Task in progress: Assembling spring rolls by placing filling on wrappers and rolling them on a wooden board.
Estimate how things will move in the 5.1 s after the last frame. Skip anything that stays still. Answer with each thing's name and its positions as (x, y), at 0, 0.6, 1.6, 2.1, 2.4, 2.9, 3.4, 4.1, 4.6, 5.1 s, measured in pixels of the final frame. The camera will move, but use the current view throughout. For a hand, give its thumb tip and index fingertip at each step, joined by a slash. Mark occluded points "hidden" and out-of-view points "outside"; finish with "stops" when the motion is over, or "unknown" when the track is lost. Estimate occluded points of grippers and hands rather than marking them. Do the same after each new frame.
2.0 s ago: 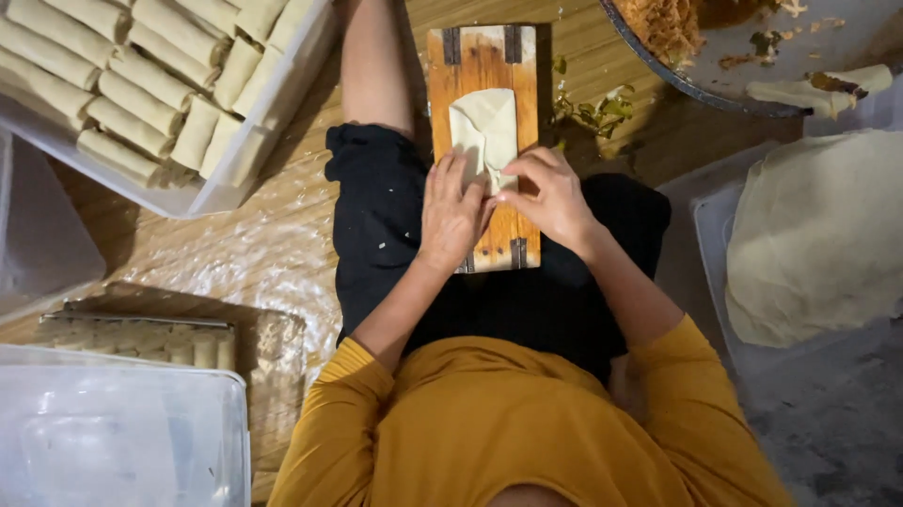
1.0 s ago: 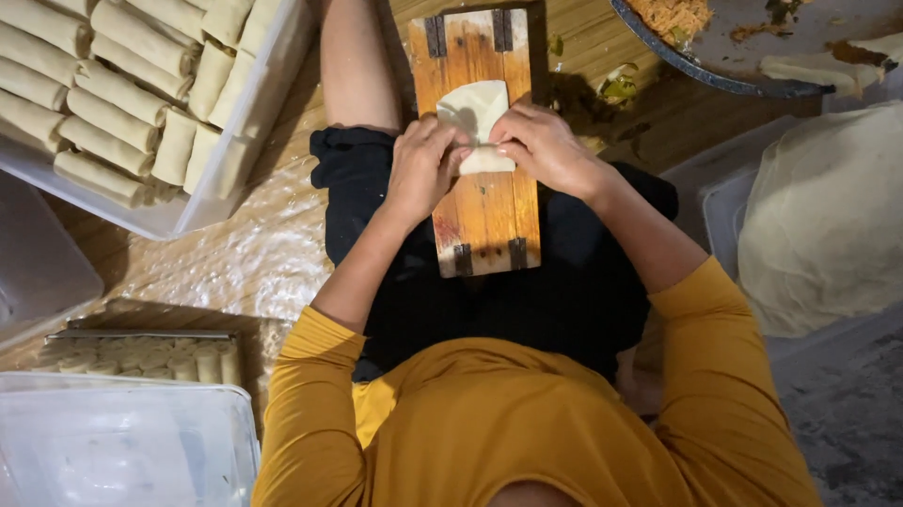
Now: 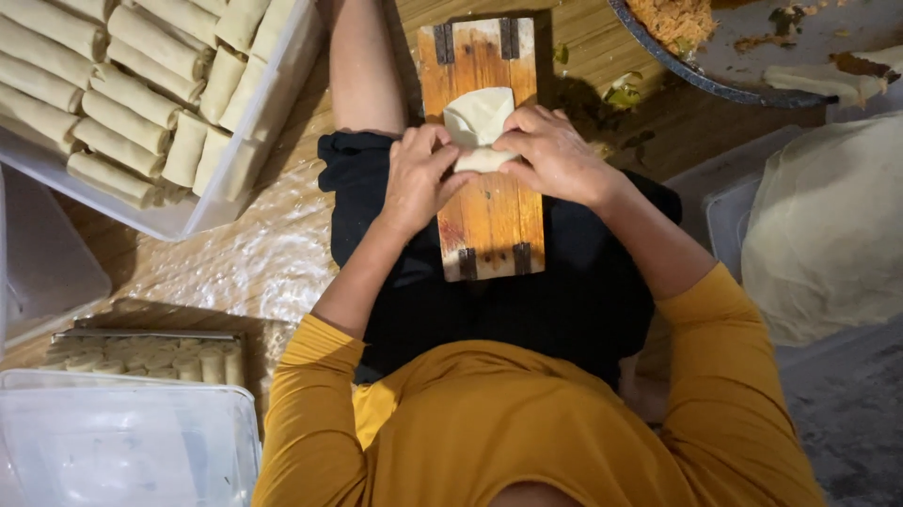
spring roll: (480, 134) (484, 120) (475, 99) (465, 154) (460, 156) (449, 183) (312, 234) (183, 109) hidden hidden
left hand: (474, 177)/(457, 164) (479, 159)/(471, 127) (466, 113)/(458, 86) (456, 166)/(423, 100) (453, 175)/(430, 112) (429, 164)/(387, 114) (309, 232)/(295, 213) (196, 112)/(163, 94) (244, 120)/(228, 91) (458, 185)/(464, 161)
right hand: (503, 170)/(505, 149) (499, 156)/(495, 120) (489, 115)/(489, 91) (466, 175)/(491, 111) (458, 188)/(479, 120) (456, 186)/(447, 159) (374, 267)/(360, 216) (404, 274)/(393, 256) (545, 253)/(539, 241) (828, 212)/(829, 212)

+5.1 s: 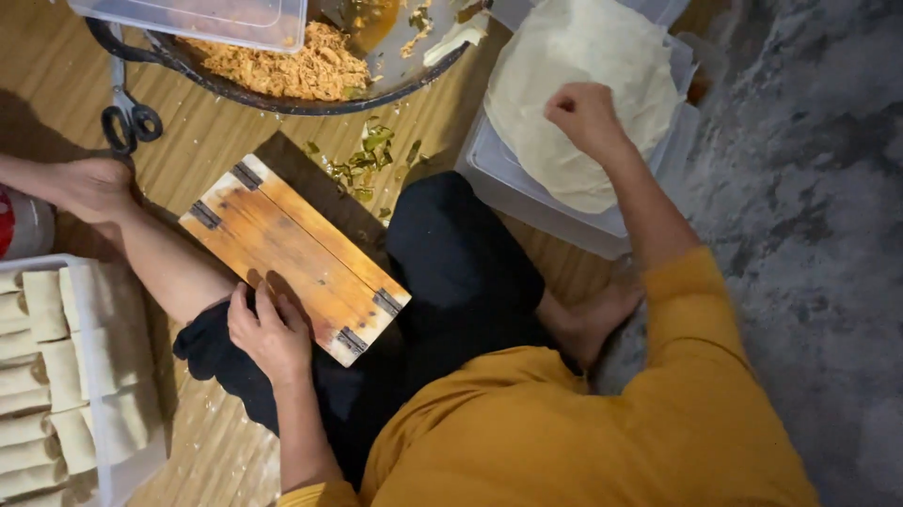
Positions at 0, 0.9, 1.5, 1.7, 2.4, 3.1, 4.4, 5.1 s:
thin round pastry wrapper: (581, 101) (583, 101) (582, 104) (580, 101) (579, 104) (577, 101) (586, 104) (708, 75)
right hand: (550, 114)/(552, 112) (525, 102)/(532, 94) (521, 81)/(540, 89) (512, 89)/(529, 87) (499, 93)/(537, 97) (552, 71)/(542, 65) (643, 91)/(646, 91) (733, 54)/(745, 38)

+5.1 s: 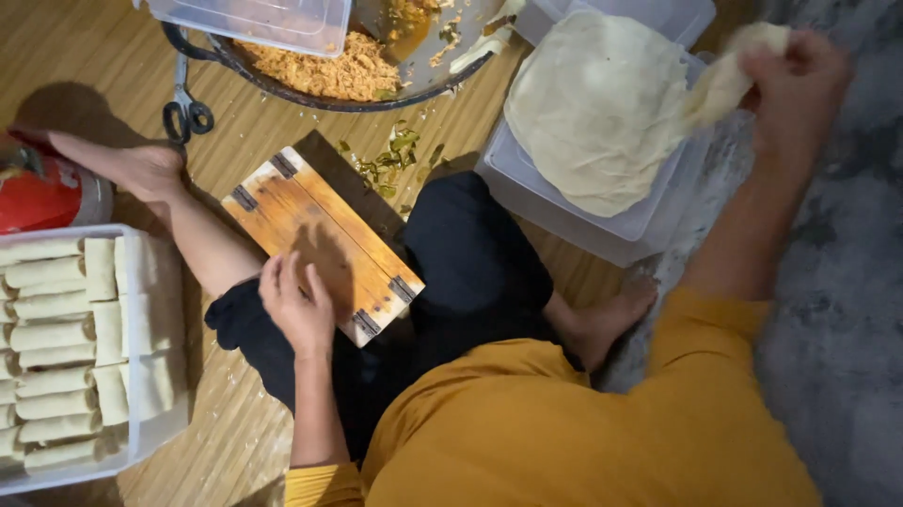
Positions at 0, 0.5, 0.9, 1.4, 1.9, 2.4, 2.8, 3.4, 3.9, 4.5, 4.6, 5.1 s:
thin round pastry wrapper: (731, 77) (378, 219) (287, 274) (295, 286) (298, 257) (242, 186) (280, 214) (284, 223) (308, 236) (330, 233) stops
left hand: (309, 270)/(297, 255) (322, 216)/(365, 214) (270, 279)/(274, 264) (255, 312)/(254, 288) (236, 271)/(244, 265) (198, 216)/(200, 202) (287, 250)/(298, 255) (284, 266)/(283, 263) (313, 284)/(316, 278) (270, 243)/(271, 247) (279, 245)/(277, 251) (274, 255)/(267, 261)
right hand: (756, 57)/(768, 42) (381, 225)/(368, 211) (302, 268)/(294, 259) (335, 272)/(325, 253) (309, 225)/(297, 221) (278, 170)/(269, 168) (334, 250)/(308, 225) (334, 221)/(321, 224) (360, 240)/(344, 243) (352, 189)/(356, 185) (355, 189)/(359, 184) (348, 188)/(353, 181)

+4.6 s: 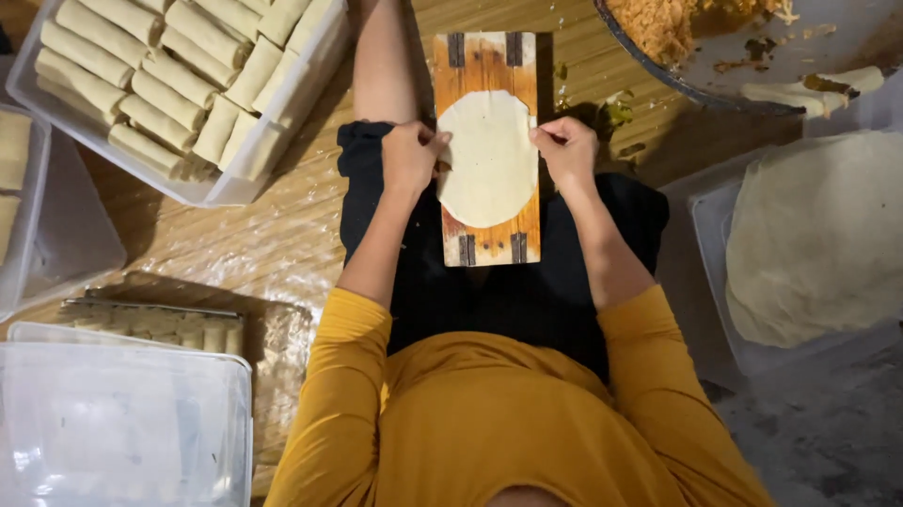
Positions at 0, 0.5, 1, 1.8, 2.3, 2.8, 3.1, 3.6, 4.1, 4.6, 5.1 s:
thin round pastry wrapper: (487, 158) (483, 154) (485, 150) (512, 140) (507, 138) (500, 147) (489, 144) stops
portion of shredded orange filling: hidden hidden hidden hidden (685, 44) (700, 24) (497, 166) (475, 180) (479, 184) (489, 189) (498, 184)
left hand: (443, 138)/(435, 142) (433, 144)/(421, 144) (502, 207)/(494, 209) (527, 221)/(528, 208) (515, 210)/(515, 192) (499, 224)/(504, 205) (465, 200)/(462, 199) (480, 199)/(471, 193) (471, 193)/(464, 181) (476, 198)/(476, 178) (492, 194)/(485, 176)
right hand: (537, 133)/(543, 130) (530, 126)/(539, 123) (532, 124)/(537, 122) (614, 113)/(612, 107) (688, 28)/(690, 34) (715, 2)/outside (501, 175)/(504, 168) (490, 191)/(491, 190) (489, 192)/(482, 168) (502, 181)/(499, 173) (506, 178)/(510, 167)

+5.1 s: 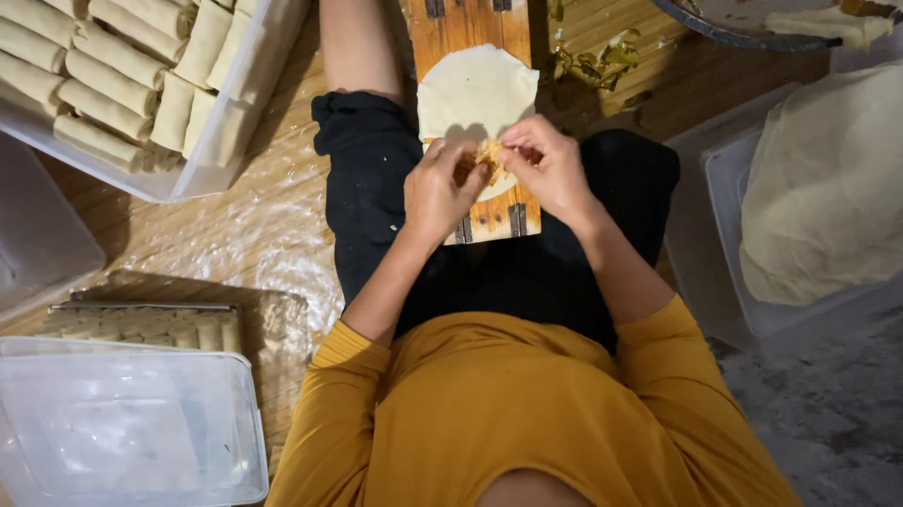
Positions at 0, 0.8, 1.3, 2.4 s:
left hand: (484, 171)/(475, 152) (457, 174)/(462, 165) (462, 177)/(470, 160) (473, 184)/(465, 163)
right hand: (498, 152)/(502, 140) outside (492, 172)/(491, 161) (489, 178)/(488, 156)

